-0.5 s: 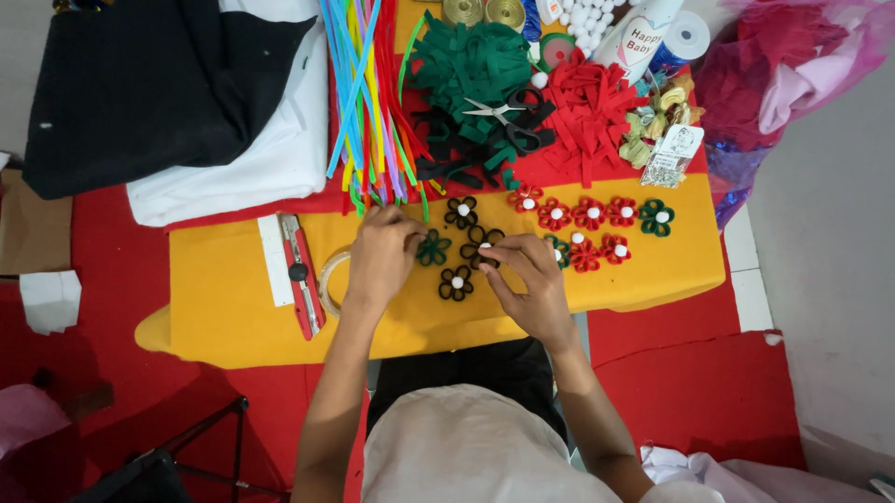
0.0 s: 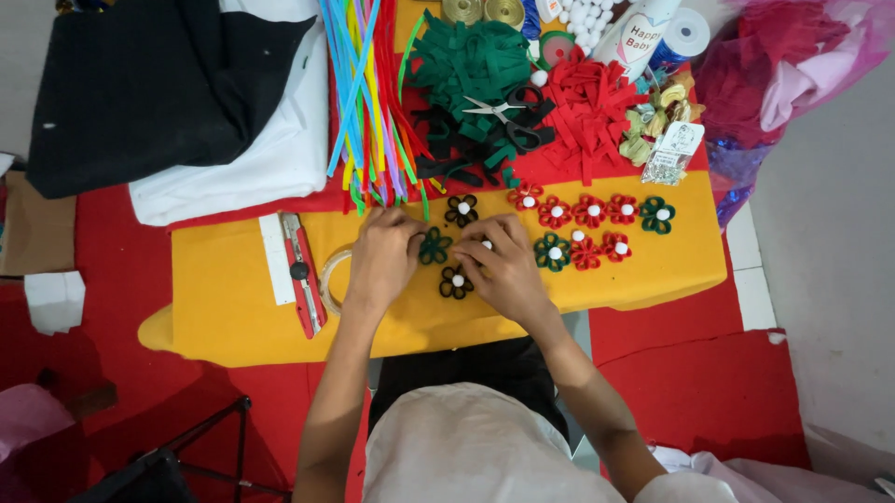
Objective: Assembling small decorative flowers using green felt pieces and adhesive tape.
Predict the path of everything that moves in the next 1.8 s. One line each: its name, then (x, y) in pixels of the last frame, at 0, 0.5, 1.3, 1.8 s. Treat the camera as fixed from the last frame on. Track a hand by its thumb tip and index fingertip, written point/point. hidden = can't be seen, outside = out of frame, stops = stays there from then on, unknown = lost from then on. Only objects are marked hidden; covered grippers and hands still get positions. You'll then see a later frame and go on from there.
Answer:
left hand: (422, 238)/(427, 235) (421, 251)/(423, 246) (416, 252)/(422, 244) (425, 272)/(425, 237)

